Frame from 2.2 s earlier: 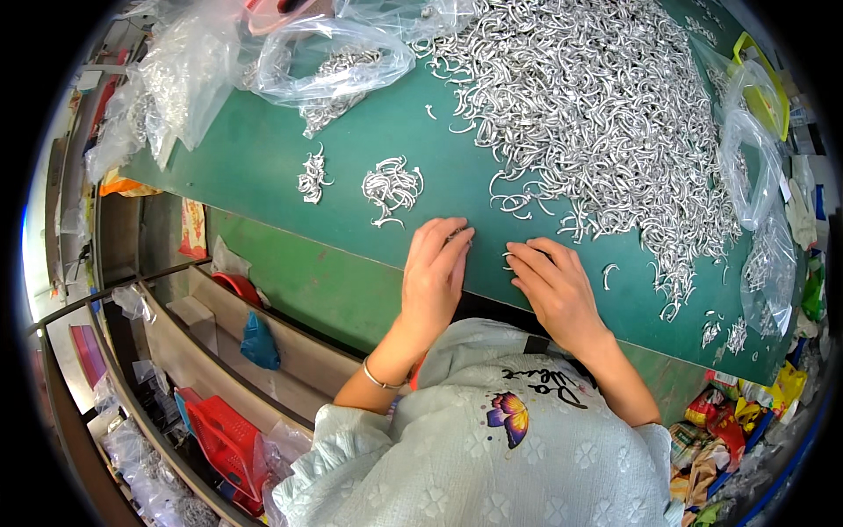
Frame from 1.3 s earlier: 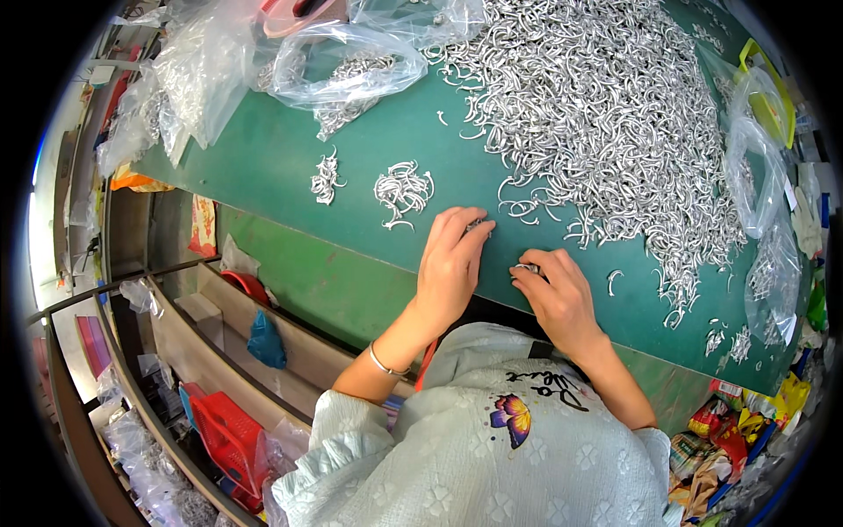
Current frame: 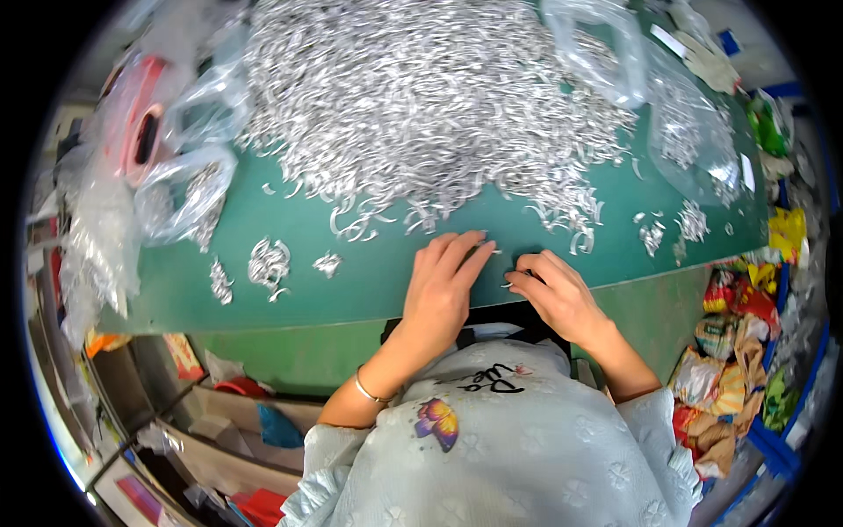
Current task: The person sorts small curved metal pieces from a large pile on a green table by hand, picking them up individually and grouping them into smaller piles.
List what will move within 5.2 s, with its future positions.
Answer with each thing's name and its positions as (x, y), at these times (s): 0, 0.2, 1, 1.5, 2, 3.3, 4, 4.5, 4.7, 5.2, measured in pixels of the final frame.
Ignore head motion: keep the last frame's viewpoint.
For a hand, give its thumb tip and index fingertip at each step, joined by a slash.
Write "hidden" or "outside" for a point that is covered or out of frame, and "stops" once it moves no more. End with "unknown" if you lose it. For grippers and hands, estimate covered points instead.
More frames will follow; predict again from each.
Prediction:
small bunch of curved metal pieces: (514, 278) (567, 276) hidden hidden hidden hidden hidden hidden hidden hidden
left hand: (466, 272)/(489, 245) (488, 268)/(501, 240) (461, 252)/(470, 236) (455, 262)/(467, 242) (471, 262)/(480, 245) (497, 293)/(501, 271) (423, 283)/(422, 275) (424, 280)/(419, 263) (437, 276)/(430, 255) (397, 287)/(396, 275)
right hand: (520, 292)/(514, 278) (566, 285)/(568, 272) (577, 249)/(594, 227) (548, 237)/(553, 210) (565, 224)/(572, 213) (535, 264)/(538, 253) (486, 266)/(486, 256) (499, 276)/(506, 266) (468, 274)/(469, 257) (444, 288)/(445, 280)

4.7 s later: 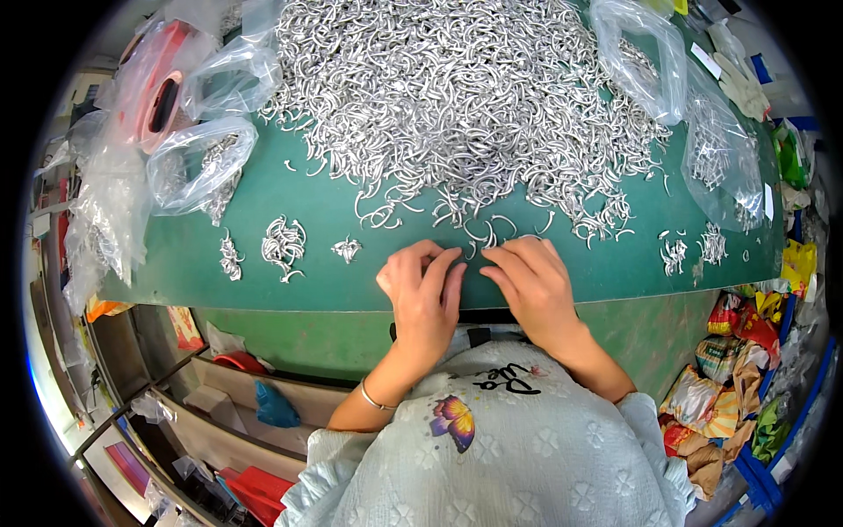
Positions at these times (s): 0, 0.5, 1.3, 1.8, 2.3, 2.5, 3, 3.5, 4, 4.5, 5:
left hand: (456, 272)/(451, 250) (413, 279)/(414, 267) (395, 269)/(390, 255) (483, 271)/(494, 241) (468, 251)/(484, 230) (513, 266)/(529, 246) (525, 271)/(538, 250) (529, 270)/(545, 247) (519, 271)/(535, 250) (533, 275)/(549, 253) (542, 278)/(556, 265)
right hand: (488, 273)/(491, 255) (462, 284)/(464, 276) (498, 247)/(508, 209) (521, 261)/(527, 211) (584, 246)/(592, 235) (565, 248)/(573, 236) (566, 253)/(576, 245) (593, 227)/(605, 211) (591, 241)/(597, 221) (584, 247)/(591, 242) (593, 238)/(599, 230)

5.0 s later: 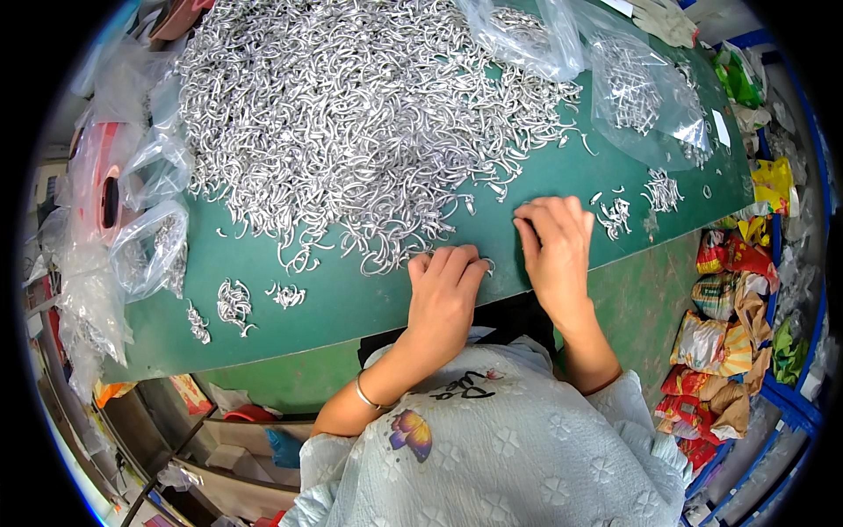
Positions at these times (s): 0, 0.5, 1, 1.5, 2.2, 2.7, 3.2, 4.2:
small bunch of silver metal pieces: (489, 266) (481, 271) (481, 272) (488, 280) (494, 278) (492, 285) stops
small bunch of short metal bits: hidden hidden hidden hidden (501, 213) (513, 217) (513, 217) (523, 236)
left hand: (475, 278)/(484, 261) (469, 274)/(476, 255) (470, 276)/(478, 251) (473, 282)/(485, 261) (475, 288)/(486, 270) (475, 289)/(490, 268) (475, 293)/(489, 280) (475, 291)/(488, 278)
right hand: (519, 223)/(522, 213) (492, 257)/(490, 248) (496, 242)/(499, 239) (494, 269)/(496, 260) (513, 213)/(517, 202) (523, 213)/(519, 205) (518, 206)/(517, 198) (521, 248)/(517, 222)

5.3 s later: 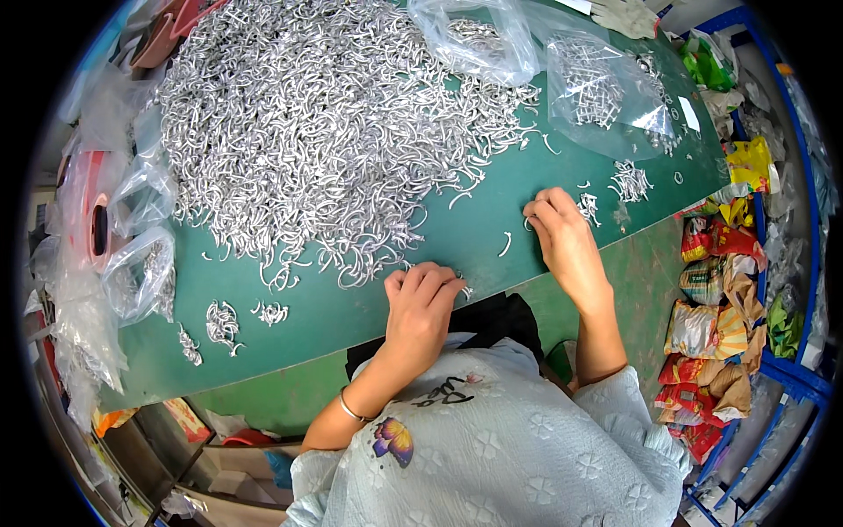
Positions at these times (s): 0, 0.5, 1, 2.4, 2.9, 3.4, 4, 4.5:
small bunch of silver metal pieces: hidden (462, 283) (466, 267) (313, 311) (317, 312) (314, 313) (310, 315) (306, 318)
right hand: (536, 222)/(530, 213) (528, 257)/(521, 249) (518, 252)/(515, 246) (322, 312)/(307, 299) (335, 319)/(318, 304) (337, 328)/(324, 312) (366, 318)/(358, 313) (356, 313)/(344, 317)

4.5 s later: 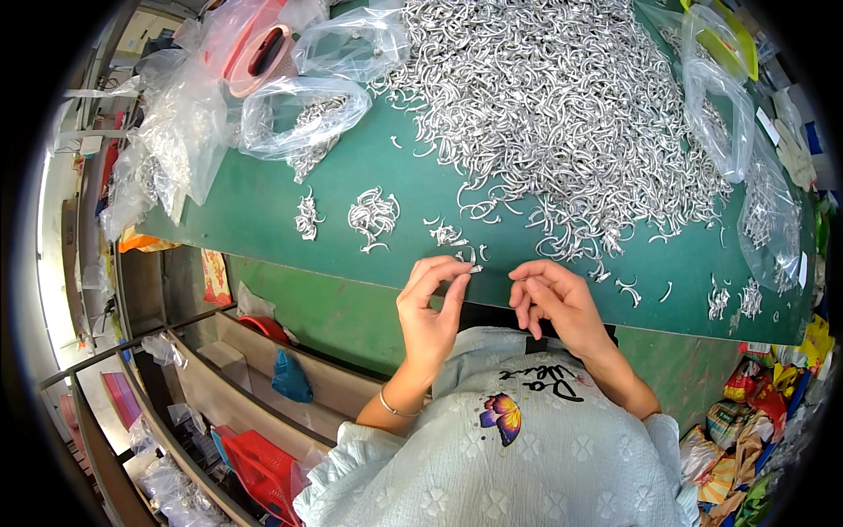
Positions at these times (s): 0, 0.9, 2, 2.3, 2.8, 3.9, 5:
small cluster of short metal pieces: (447, 235) (448, 248) (440, 250) stops
curved metal piece with thick end: (630, 291) (630, 291) (622, 280) (622, 279) (627, 272) (583, 324) hidden
left hand: (466, 278)/(464, 268) (459, 250)/(456, 232) (503, 269)/(508, 253) (584, 292)/(598, 273) (567, 273)/(579, 261) (576, 309)/(597, 313) (365, 208)/(366, 199)
right hand: (528, 281)/(511, 278) (698, 293)/(696, 290) (613, 292)/(625, 280) (618, 291)/(628, 287) (623, 280)/(630, 281) (591, 333)/(594, 325) (590, 267)/(603, 242)

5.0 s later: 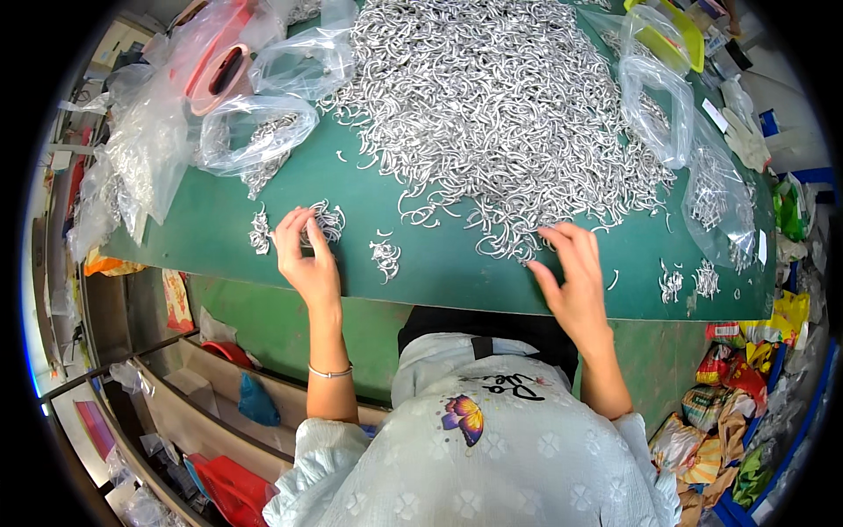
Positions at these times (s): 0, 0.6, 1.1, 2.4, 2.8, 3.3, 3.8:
left hand: (314, 221)/(315, 212) (487, 267)/(490, 239) (520, 298)/(528, 274) (511, 296)/(520, 275) (510, 297)/(520, 262) (519, 301)/(525, 265) (517, 301)/(520, 282)
right hand: (534, 263)/(544, 237) (568, 250)/(571, 242) (559, 266)/(564, 256) (562, 251)/(565, 242) (560, 253)/(566, 249) (545, 284)/(545, 277) (573, 252)/(581, 241)

